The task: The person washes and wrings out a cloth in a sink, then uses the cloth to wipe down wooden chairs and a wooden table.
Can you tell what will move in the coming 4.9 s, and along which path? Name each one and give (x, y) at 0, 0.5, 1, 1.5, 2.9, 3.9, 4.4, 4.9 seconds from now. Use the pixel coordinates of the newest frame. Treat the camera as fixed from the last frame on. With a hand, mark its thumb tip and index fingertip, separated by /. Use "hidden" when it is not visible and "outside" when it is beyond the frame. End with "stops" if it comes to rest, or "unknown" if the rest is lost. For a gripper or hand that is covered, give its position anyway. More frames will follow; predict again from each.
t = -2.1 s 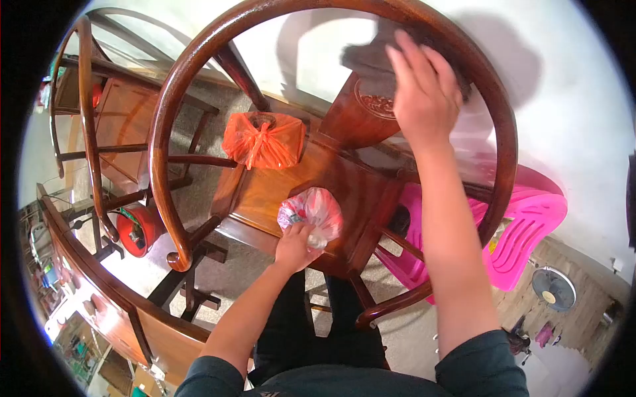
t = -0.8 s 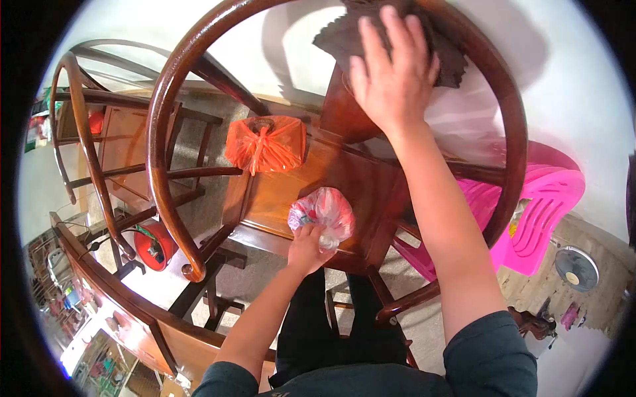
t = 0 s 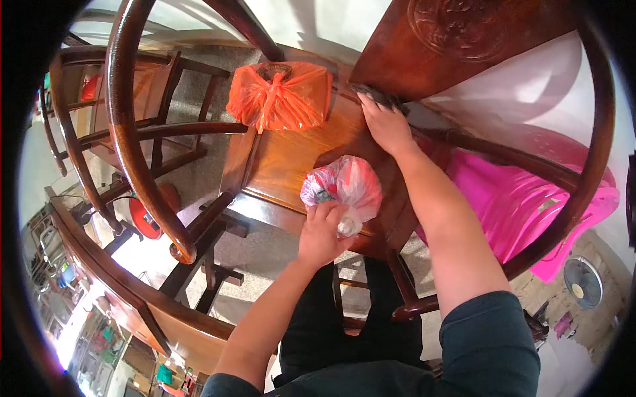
dark brown cloth: (381, 98) (431, 121) (440, 149) (432, 133) (348, 217) (342, 219) (339, 220) (336, 155)
clear plastic bag with pink contents: (342, 190) (344, 190) (346, 190) (347, 188) (290, 277) (382, 156) stops
orange plastic bag with box: (279, 96) (279, 96) (279, 96) (279, 96) (279, 96) (279, 96) (285, 103) (259, 252)
left hand: (352, 236)/(345, 208) (352, 235)/(346, 208) (354, 234)/(349, 206) (356, 234)/(350, 204) (299, 310)/(275, 290) (399, 193)/(389, 158) (274, 117)/(273, 99) (254, 293)/(244, 291)
right hand: (372, 116)/(362, 101) (437, 129)/(445, 112) (411, 156)/(432, 148) (413, 135)/(434, 125) (340, 241)/(336, 218) (352, 242)/(346, 225) (348, 232)/(341, 217) (335, 162)/(327, 141)

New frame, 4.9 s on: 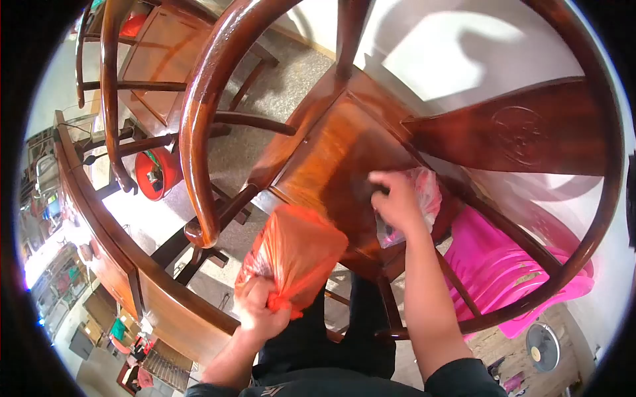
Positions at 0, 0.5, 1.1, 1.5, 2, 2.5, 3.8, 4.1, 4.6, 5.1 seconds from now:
dark brown cloth: (379, 190) (346, 91) (296, 154) (306, 222) (331, 164) (359, 258) (161, 193) (276, 339) outside (212, 394)
orange plastic bag with box: (291, 258) (285, 287) (294, 287) (283, 296) (307, 283) (322, 251) (328, 237) stops
left hand: (280, 295)/(274, 292) (281, 315)/(270, 310) (284, 318)/(277, 313) (276, 324)/(270, 320) (284, 318)/(279, 309) (313, 271)/(312, 260) (292, 356)/(291, 343) (296, 379)/(289, 365) outside (204, 392)/(204, 388)
right hand: (376, 196)/(373, 175) (327, 104)/(339, 86) (287, 178)/(281, 156) (308, 244)/(297, 232) (320, 187)/(325, 167) (351, 273)/(363, 256) (175, 216)/(165, 200) (263, 338)/(261, 321) outside (208, 395)/(196, 382)

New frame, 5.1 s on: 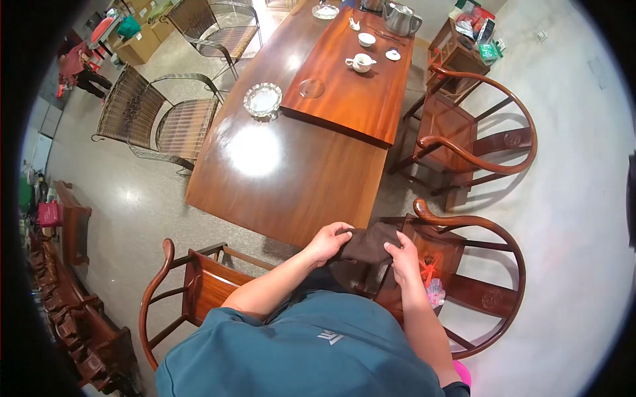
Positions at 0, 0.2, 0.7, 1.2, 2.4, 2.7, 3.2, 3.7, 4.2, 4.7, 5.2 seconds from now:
dark brown cloth: (368, 245) (366, 215) (327, 212) (348, 224) (340, 195) (351, 184) (362, 113) (362, 125) (303, 96) (299, 82) (321, 103)
left hand: (352, 233)/(355, 232) (339, 211)/(345, 207) (307, 221)/(304, 228) (336, 238)/(329, 228) (351, 307)/(348, 308) (350, 285)/(345, 285) (343, 281)/(342, 279) (345, 241)/(336, 242) (388, 204)/(375, 209) (394, 211)/(380, 218) (385, 208)/(373, 211)
right hand: (384, 244)/(386, 230) (393, 207)/(401, 192) (345, 201)/(348, 178) (365, 222)/(349, 206) (345, 210)/(330, 208) (357, 180)/(347, 182) (358, 135)/(358, 114) (365, 143)/(353, 126) (301, 103)/(287, 93) (294, 90)/(286, 76) (325, 117)/(308, 107)

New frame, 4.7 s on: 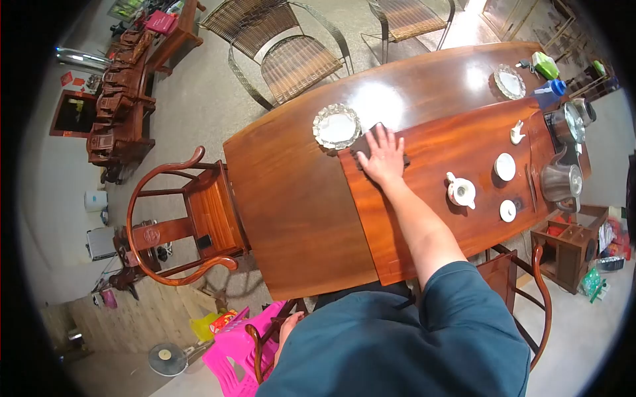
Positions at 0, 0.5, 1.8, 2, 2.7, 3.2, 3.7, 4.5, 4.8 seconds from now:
dark brown cloth: (376, 149) (367, 195) (383, 255) (383, 245) (389, 242) (394, 239) (395, 209) (378, 230) (359, 197)
left hand: (307, 323)/(300, 312) (307, 314)/(305, 303) (303, 302)/(301, 291) (340, 282)/(338, 268) (391, 267)/(388, 246) (412, 250)/(404, 231) (412, 200)/(384, 192) (394, 224)/(375, 211) (363, 176)/(338, 173)
right hand: (360, 154)/(370, 130) (353, 212)/(349, 187) (365, 270)/(375, 247) (377, 252)/(383, 227) (449, 324)/(451, 325) (501, 273)/(501, 267) (522, 267)/(522, 270) (520, 272)/(519, 274) (518, 270)/(518, 272)

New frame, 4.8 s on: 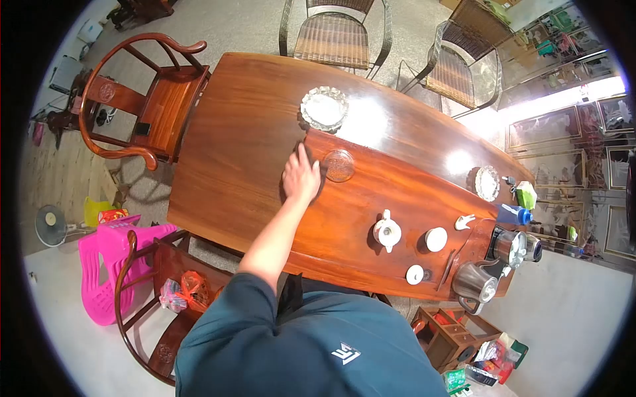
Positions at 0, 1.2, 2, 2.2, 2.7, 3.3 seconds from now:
dark brown cloth: (301, 177) (336, 157) (352, 190) (316, 229) (309, 265) (321, 265)
small white tea pitcher: (387, 232) (387, 232) (387, 232) (387, 232) (387, 232) (412, 266)
left hand: (316, 162)/(299, 145) (355, 165)/(351, 140) (358, 212)/(368, 192) (328, 245)/(332, 223) (324, 270)/(314, 253) (333, 279)/(333, 259)
right hand: (396, 328)/(395, 330) (384, 332)/(383, 332) (384, 339)/(383, 338) (403, 315)/(405, 313) (380, 250)/(397, 217) (407, 275)/(419, 246)

